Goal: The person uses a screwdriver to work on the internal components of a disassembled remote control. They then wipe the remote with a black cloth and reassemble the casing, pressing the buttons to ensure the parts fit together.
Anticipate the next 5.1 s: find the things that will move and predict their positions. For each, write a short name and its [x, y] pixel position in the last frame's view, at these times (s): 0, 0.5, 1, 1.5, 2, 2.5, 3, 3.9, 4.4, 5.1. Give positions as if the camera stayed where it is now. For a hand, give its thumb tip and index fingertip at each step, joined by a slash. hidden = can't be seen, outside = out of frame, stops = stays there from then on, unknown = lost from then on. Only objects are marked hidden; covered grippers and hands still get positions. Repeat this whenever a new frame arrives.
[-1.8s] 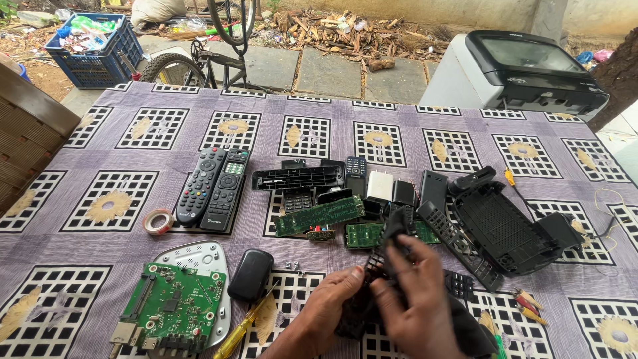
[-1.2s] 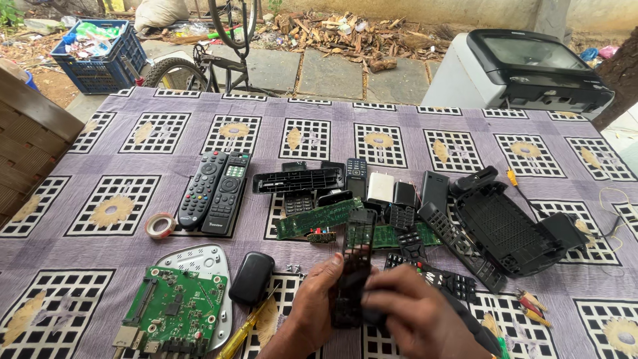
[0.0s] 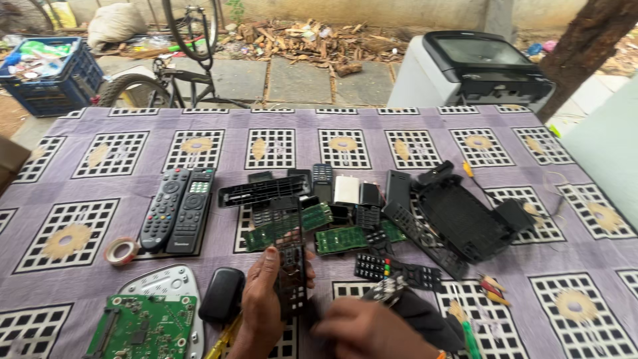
black remote front casing: [290, 267] [306, 279] [331, 327] [325, 337] [325, 337] [325, 337] [325, 337] [325, 337] [346, 343] [365, 334]
black cloth with white print: [409, 307] [425, 315] [537, 277] stops
left hand: [269, 248]/[298, 240] [297, 265]/[308, 240] [335, 296]/[335, 276] [323, 356]/[326, 342] outside [348, 343]/[354, 347] outside outside outside/[302, 324] [330, 353]/[320, 305]
right hand: [336, 347]/[319, 331] [446, 336]/[419, 317] [562, 303]/[555, 270] outside outside outside outside [398, 314]/[398, 307] [385, 322]/[383, 297] [420, 289]/[415, 262]

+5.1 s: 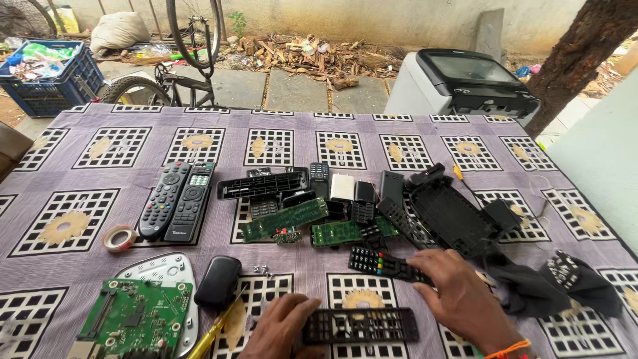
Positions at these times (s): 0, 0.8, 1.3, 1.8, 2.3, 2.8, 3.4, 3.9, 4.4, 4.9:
black remote front casing: [360, 325] [349, 329] [340, 341] [340, 341] [340, 341] [340, 341] [349, 344] [347, 341] [355, 340] [368, 335]
black rubber keypad with coloured buttons: [391, 265] [382, 282] [321, 321] [344, 306] [359, 317] [353, 324] [354, 325] [354, 325] [355, 326] [360, 326]
left hand: [325, 350]/[316, 303] [328, 333]/[322, 301] [301, 319]/[304, 307] [298, 311]/[308, 302] [307, 321]/[307, 304] [308, 327]/[304, 315] [309, 329]/[304, 318] [308, 330]/[302, 315] [314, 332]/[312, 314] [308, 339]/[323, 326]
right hand: [415, 289]/[411, 263] [366, 297]/[363, 277] [336, 307]/[331, 285] [380, 302]/[375, 291] [399, 308]/[396, 292] [393, 315]/[388, 305] [390, 317]/[383, 306] [390, 318]/[383, 306] [390, 317]/[383, 307] [397, 315]/[394, 309]

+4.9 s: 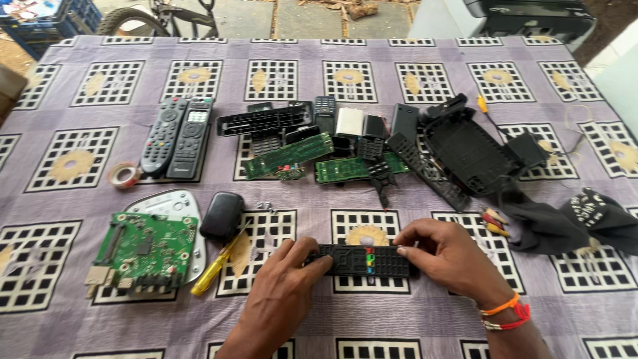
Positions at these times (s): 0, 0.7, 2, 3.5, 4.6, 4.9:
black remote front casing: [361, 262] [363, 243] [353, 233] [359, 252] [370, 251] [369, 250]
left hand: [309, 272]/[325, 260] [351, 304]/[367, 268] [349, 287]/[357, 262] [369, 321]/[323, 262] [358, 316]/[350, 274] [355, 313]/[349, 274]
right hand: [402, 251]/[399, 246] [400, 273]/[396, 243] [376, 297]/[380, 262] [363, 294]/[380, 251] [376, 313]/[392, 272] [377, 311]/[393, 272]

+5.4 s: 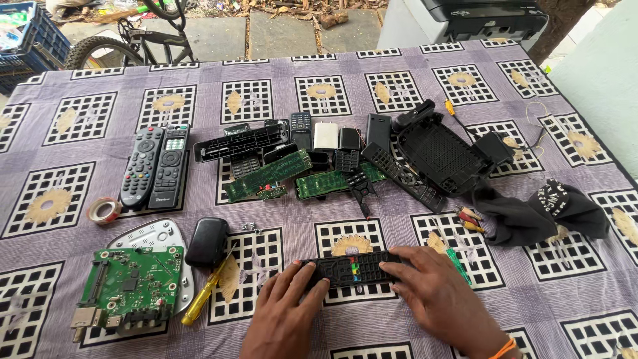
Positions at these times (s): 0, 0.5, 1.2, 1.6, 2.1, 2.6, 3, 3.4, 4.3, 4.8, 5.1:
black remote front casing: [348, 270] [357, 261] [327, 183] [329, 190] [338, 207] [347, 222] [351, 224] [352, 221] stops
black rubber keypad with coloured buttons: [348, 269] [357, 260] [329, 183] [332, 190] [340, 210] [348, 227] [352, 229] [352, 226] stops
left hand: [304, 304]/[322, 279] [304, 275]/[313, 261] [291, 178]/[317, 175] [287, 177]/[319, 176] [312, 189]/[326, 205] [335, 201]/[343, 220] [340, 204]/[345, 224] [339, 203]/[348, 209] [338, 202]/[342, 200] [336, 201]/[343, 200] [340, 201]/[346, 196]
right hand: [394, 289]/[385, 264] [400, 273]/[388, 255] [380, 173]/[367, 181] [383, 190]/[369, 191] [375, 209]/[363, 203] [365, 212]/[359, 213] [361, 211]/[359, 213] [364, 206]/[359, 206] [365, 208]/[356, 201] [365, 208]/[356, 202] [370, 210]/[365, 199]

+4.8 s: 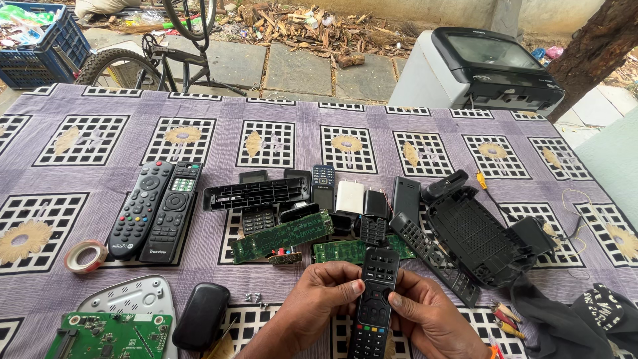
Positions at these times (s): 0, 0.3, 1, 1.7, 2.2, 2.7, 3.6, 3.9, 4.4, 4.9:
black remote front casing: [374, 305] [381, 308] [396, 313] [393, 316] [399, 320] [404, 324] [404, 321] [403, 324] [407, 328] [411, 332]
black rubber keypad with coloured buttons: [373, 311] [379, 313] [394, 317] [392, 320] [397, 325] [401, 328] [401, 325] [400, 327] [405, 332] [408, 336]
left hand: [362, 282]/[369, 282] [369, 288]/[376, 282] [386, 299]/[397, 288] [386, 304]/[401, 295] [391, 312]/[402, 301] [403, 314]/[408, 298] [403, 311]/[412, 298] [404, 313]/[409, 305] [404, 317]/[406, 304] [410, 320]/[410, 309]
right hand: [391, 291]/[379, 277] [400, 297]/[393, 279] [426, 290]/[419, 277] [421, 289]/[420, 278] [429, 300]/[424, 288] [431, 299]/[417, 287] [428, 305]/[433, 294] [428, 307]/[422, 290] [439, 314]/[426, 301] [440, 316]/[424, 300]

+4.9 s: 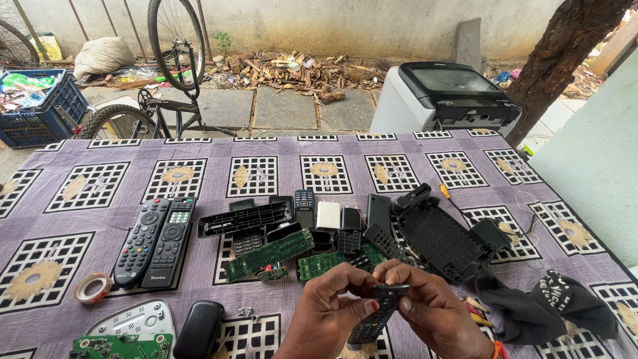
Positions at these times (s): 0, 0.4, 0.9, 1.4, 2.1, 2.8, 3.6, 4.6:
black remote front casing: [379, 314] [387, 308] [381, 313] [379, 312] [378, 301] [367, 300] [364, 299] [371, 310]
black rubber keypad with coloured buttons: [377, 318] [385, 313] [379, 318] [377, 317] [377, 308] [368, 304] [365, 303] [371, 314]
left hand: [377, 304]/[377, 294] [380, 299]/[382, 286] [381, 297]/[380, 282] [380, 297]/[379, 285] [377, 298]/[376, 274] [355, 308]/[357, 294] [345, 293]/[348, 289] [356, 303]/[360, 299]
right hand: [401, 298]/[389, 287] [399, 292]/[394, 279] [393, 294]/[393, 278] [393, 294]/[389, 278] [388, 289]/[387, 270] [378, 297]/[371, 289] [374, 302]/[369, 294] [389, 291]/[363, 282]

